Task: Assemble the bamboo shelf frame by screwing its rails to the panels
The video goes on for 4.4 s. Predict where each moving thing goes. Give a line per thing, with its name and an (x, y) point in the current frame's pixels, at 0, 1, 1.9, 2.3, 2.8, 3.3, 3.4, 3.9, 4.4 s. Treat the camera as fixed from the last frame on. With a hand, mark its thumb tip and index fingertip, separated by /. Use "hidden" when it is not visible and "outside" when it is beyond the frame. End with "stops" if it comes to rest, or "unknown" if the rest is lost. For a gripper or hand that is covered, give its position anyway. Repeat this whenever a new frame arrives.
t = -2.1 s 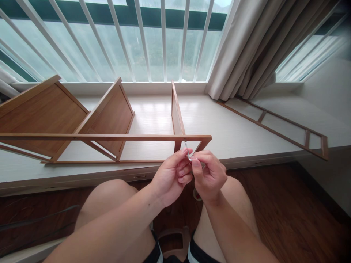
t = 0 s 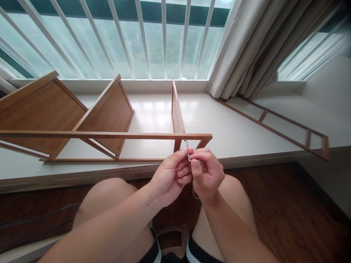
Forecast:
right hand: (193, 161)/(191, 160) (182, 163)/(189, 157) (187, 162)/(191, 161) (182, 163)/(190, 159) (182, 162)/(188, 158) (188, 159)/(188, 160) (189, 158)/(188, 161) (187, 160)/(189, 162) (186, 161)/(191, 160)

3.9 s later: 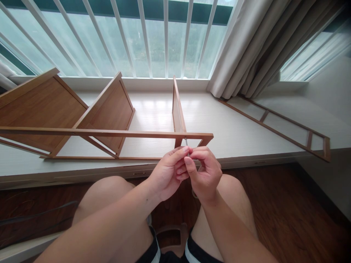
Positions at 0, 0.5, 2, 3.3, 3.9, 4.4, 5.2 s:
right hand: (187, 160)/(190, 161) (186, 161)/(192, 159) (194, 158)/(187, 163) (181, 163)/(189, 155) (194, 161)/(192, 159) (181, 164)/(189, 155) (192, 161)/(191, 158)

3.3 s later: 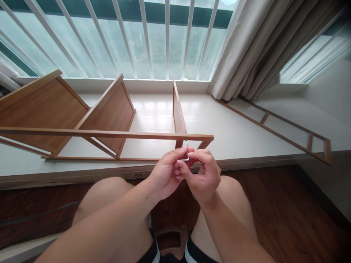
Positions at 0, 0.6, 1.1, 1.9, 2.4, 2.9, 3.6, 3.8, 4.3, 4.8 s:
right hand: (181, 164)/(190, 157) (194, 162)/(192, 160) (182, 165)/(189, 157) (192, 163)/(192, 160) (181, 163)/(188, 156) (183, 162)/(189, 157) (187, 162)/(191, 159) (183, 163)/(190, 158) (186, 160)/(189, 159) (191, 160)/(191, 159)

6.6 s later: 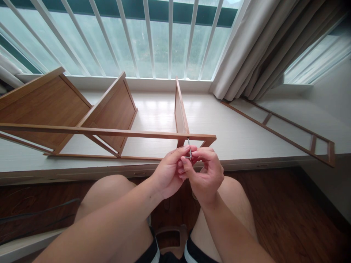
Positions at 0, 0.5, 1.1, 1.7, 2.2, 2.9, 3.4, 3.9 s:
right hand: (186, 160)/(193, 156) (199, 155)/(194, 161) (185, 161)/(194, 155) (184, 160)/(190, 154) (201, 156)/(190, 161) (184, 160)/(192, 156) (198, 154)/(192, 163) (193, 160)/(197, 159)

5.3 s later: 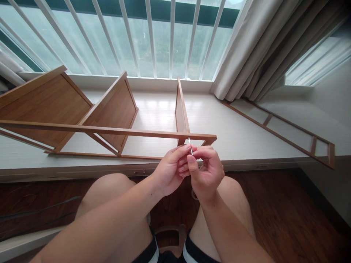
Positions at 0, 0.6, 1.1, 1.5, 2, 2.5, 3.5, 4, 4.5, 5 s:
right hand: (190, 157)/(194, 157) (189, 157)/(191, 158) (198, 156)/(192, 161) (192, 160)/(194, 159) (189, 157)/(191, 158) (197, 157)/(192, 159) (187, 158)/(193, 156) (195, 154)/(192, 160) (188, 158)/(194, 157) (190, 157)/(192, 159)

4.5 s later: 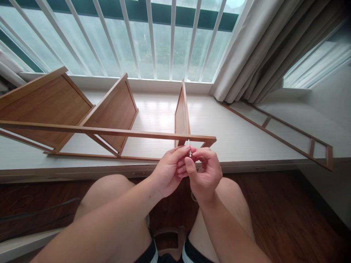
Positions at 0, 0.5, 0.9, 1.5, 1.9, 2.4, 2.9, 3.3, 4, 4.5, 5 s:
right hand: (188, 160)/(193, 158) (190, 158)/(191, 160) (196, 158)/(191, 163) (190, 160)/(192, 162) (186, 159)/(192, 161) (185, 158)/(192, 162) (190, 157)/(191, 160) (195, 157)/(191, 162) (187, 159)/(191, 162) (183, 158)/(191, 162) (184, 158)/(189, 165)

